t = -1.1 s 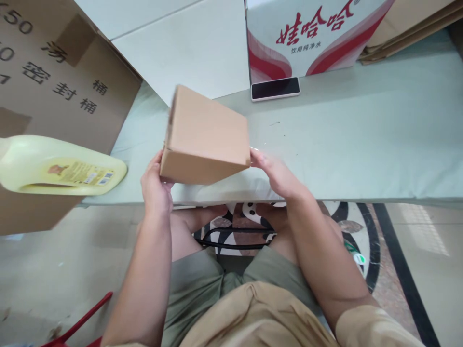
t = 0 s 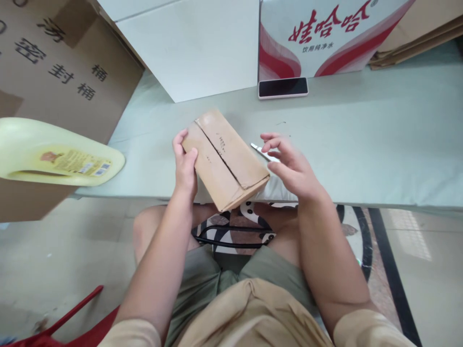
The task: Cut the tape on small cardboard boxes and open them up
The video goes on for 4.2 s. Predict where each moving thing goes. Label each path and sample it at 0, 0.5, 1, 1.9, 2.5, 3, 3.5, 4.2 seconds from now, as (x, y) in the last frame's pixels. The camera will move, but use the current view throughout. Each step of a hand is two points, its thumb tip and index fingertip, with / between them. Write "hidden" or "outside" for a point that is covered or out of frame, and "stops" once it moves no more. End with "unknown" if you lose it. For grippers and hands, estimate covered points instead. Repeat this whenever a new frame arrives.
small brown cardboard box: (226, 161) (227, 162) (259, 157) (274, 165) (270, 165) (270, 165) (272, 165) (272, 151)
white utility knife: (265, 154) (273, 151) (289, 108) (304, 141) (282, 148) (279, 150) (299, 149) (343, 118)
left hand: (197, 149)/(187, 132) (196, 149)/(188, 134) (229, 150)/(215, 134) (244, 158)/(236, 136) (243, 159)/(235, 136) (244, 158)/(235, 137) (244, 156)/(234, 135) (302, 202)/(302, 170)
right hand: (266, 164)/(263, 156) (278, 161)/(278, 157) (313, 144)/(321, 135) (300, 149)/(285, 141) (286, 157)/(271, 145) (283, 159)/(268, 148) (297, 153)/(283, 148) (360, 126)/(347, 116)

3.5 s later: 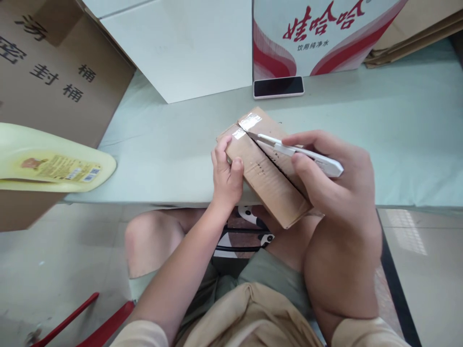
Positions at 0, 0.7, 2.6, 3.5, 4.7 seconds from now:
small brown cardboard box: (268, 169) (267, 155) (209, 145) (216, 143) (207, 166)
white utility knife: (295, 153) (341, 120) (278, 143) stops
left hand: (238, 160)/(228, 138) (300, 208)/(299, 175) (185, 173)/(183, 170) (178, 174)/(187, 169) (159, 169)/(166, 176)
right hand: (293, 158)/(279, 152) (360, 129)/(346, 118) (254, 179)/(247, 162) (244, 178)/(245, 161) (274, 148)/(273, 152)

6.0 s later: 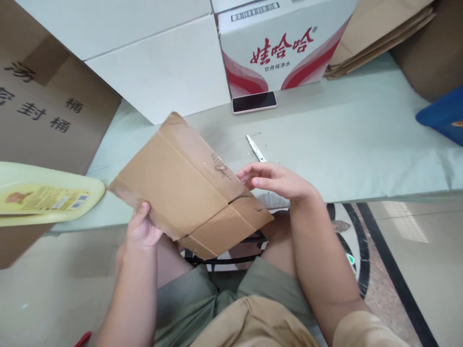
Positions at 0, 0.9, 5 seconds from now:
small brown cardboard box: (190, 188) (210, 220) (375, 25)
left hand: (149, 197)/(148, 190) (174, 208)/(174, 197) (202, 241)/(210, 233)
right hand: (247, 183)/(236, 180) (237, 192)/(225, 190) unknown

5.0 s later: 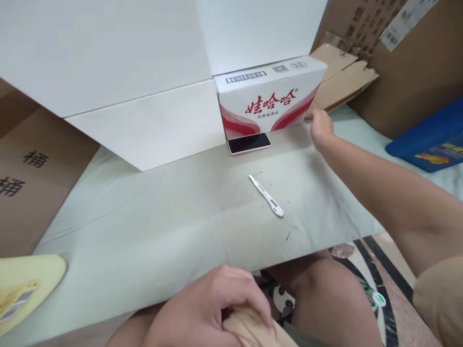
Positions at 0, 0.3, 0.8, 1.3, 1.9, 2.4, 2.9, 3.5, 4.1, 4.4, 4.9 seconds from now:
small brown cardboard box: hidden (89, 133) (89, 133) (91, 141) (130, 224) (191, 216) (201, 216) (218, 214) (229, 220) (230, 215) (186, 205)
left hand: outside/(258, 341) outside outside outside outside outside unknown

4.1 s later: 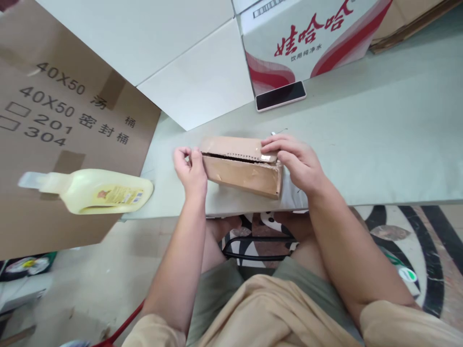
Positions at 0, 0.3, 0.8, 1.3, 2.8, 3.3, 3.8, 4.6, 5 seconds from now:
small brown cardboard box: (241, 166) (243, 163) (205, 148) (236, 166) (239, 163) (239, 163) (239, 163) (241, 155) (247, 160)
left hand: (194, 143)/(196, 152) (211, 143)/(207, 143) (200, 158)/(210, 163) (225, 180)/(224, 180) unknown
right hand: (274, 156)/(260, 157) (278, 143)/(270, 135) (266, 158)/(249, 144) (266, 158)/(261, 157) (285, 151)/(279, 153) unknown

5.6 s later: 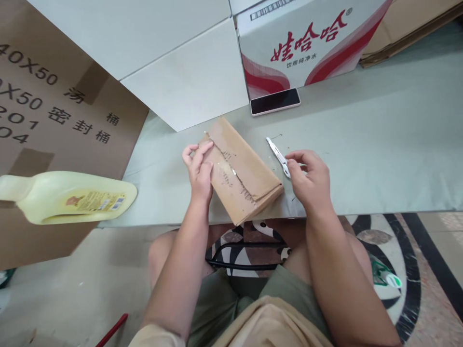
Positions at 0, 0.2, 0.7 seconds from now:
left hand: (211, 158)/(211, 147) (202, 165)/(202, 153) (203, 165)/(207, 150)
right hand: (288, 163)/(281, 161) (277, 170)/(276, 164) (280, 173)/(284, 177)

